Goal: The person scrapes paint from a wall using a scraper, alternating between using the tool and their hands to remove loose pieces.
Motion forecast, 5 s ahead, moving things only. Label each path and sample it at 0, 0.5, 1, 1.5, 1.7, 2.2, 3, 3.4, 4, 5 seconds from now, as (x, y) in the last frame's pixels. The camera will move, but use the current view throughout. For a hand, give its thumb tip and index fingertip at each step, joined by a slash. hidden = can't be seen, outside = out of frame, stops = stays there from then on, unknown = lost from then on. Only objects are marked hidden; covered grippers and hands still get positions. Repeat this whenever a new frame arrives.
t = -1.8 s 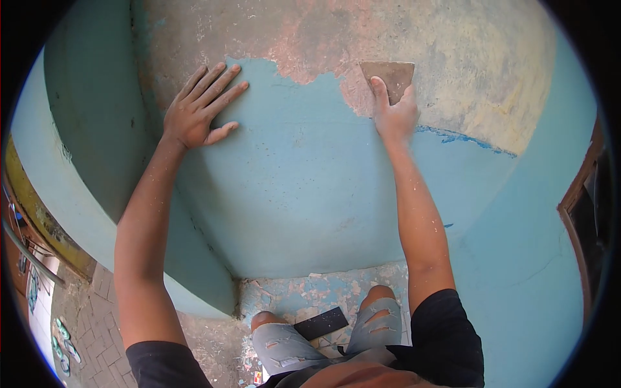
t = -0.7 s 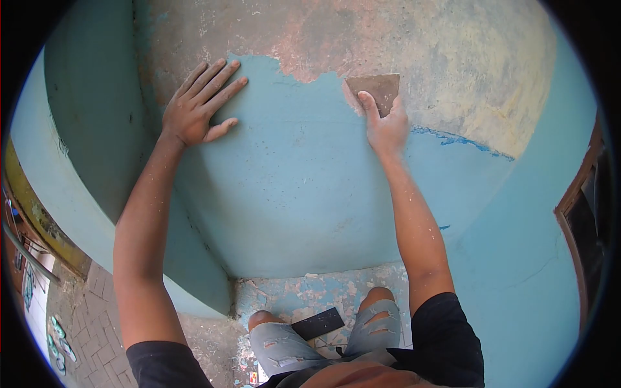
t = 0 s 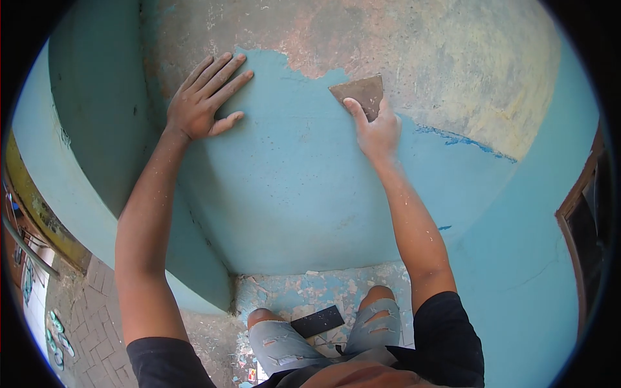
metal paint scraper: (363, 95) (361, 141) (364, 145) (361, 140) (363, 140) (359, 138) (356, 133) (357, 140) stops
right hand: (349, 100)/(371, 101) (350, 158)/(378, 114) (355, 164)/(369, 120) (354, 161)/(364, 117) (356, 158)/(364, 115) (352, 158)/(362, 114) (348, 150)/(361, 107) (348, 158)/(363, 116) stops

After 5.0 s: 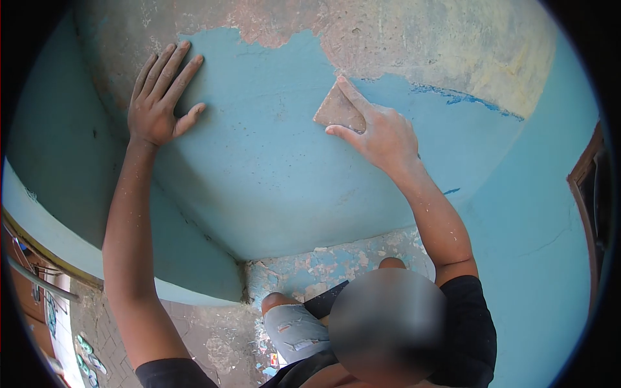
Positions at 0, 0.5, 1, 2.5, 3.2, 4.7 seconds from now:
metal paint scraper: (339, 110) (337, 108) (331, 106) (319, 95) (324, 105) (318, 93)
right hand: (330, 132)/(342, 81) (328, 131)/(341, 78) (322, 130)/(334, 78) (311, 121)/(328, 69) (313, 127)/(329, 75) (304, 114)/(324, 60)

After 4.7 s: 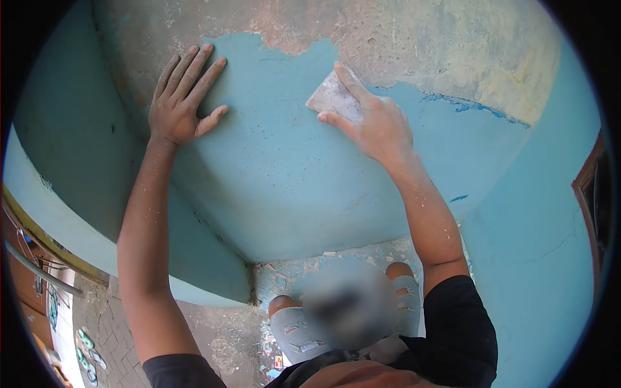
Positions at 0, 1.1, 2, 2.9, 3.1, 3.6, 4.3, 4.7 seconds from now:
metal paint scraper: (335, 99) (384, 46) (374, 54) (356, 177) (362, 264) (366, 288) (355, 292) (356, 293)
right hand: (321, 119)/(340, 68) (363, 51)/(387, 47) (355, 60)/(380, 55) (346, 190)/(357, 178) (354, 263)/(356, 267) (362, 282)/(362, 289) (348, 297)/(351, 296) (350, 297)/(354, 297)

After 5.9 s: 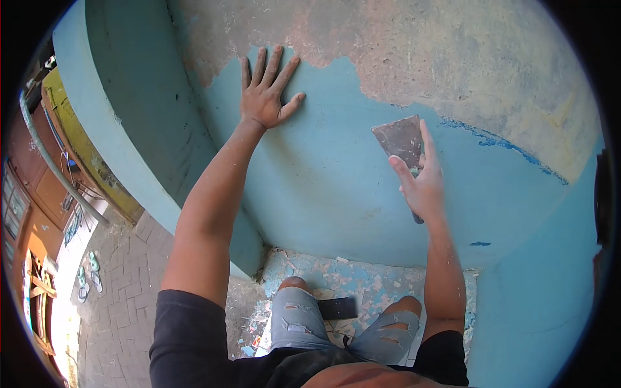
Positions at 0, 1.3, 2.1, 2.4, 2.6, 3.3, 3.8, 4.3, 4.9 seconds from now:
metal paint scraper: (403, 142) (369, 112) (364, 112) (363, 111) (369, 112) (365, 108) (352, 90) (363, 98) (365, 103)
left hand: (303, 93)/(298, 57) (274, 100)/(283, 71) (267, 102)/(275, 74) (267, 103)/(274, 75) (266, 107)/(272, 76) (263, 112)/(270, 82) unknown
right hand: (393, 153)/(426, 120) (369, 126)/(371, 78) (365, 132)/(372, 84) (366, 133)/(372, 84) (366, 132)/(372, 83) (364, 128)/(372, 79) (352, 113)/(360, 64) (357, 115)/(364, 66) (363, 120)/(367, 73)

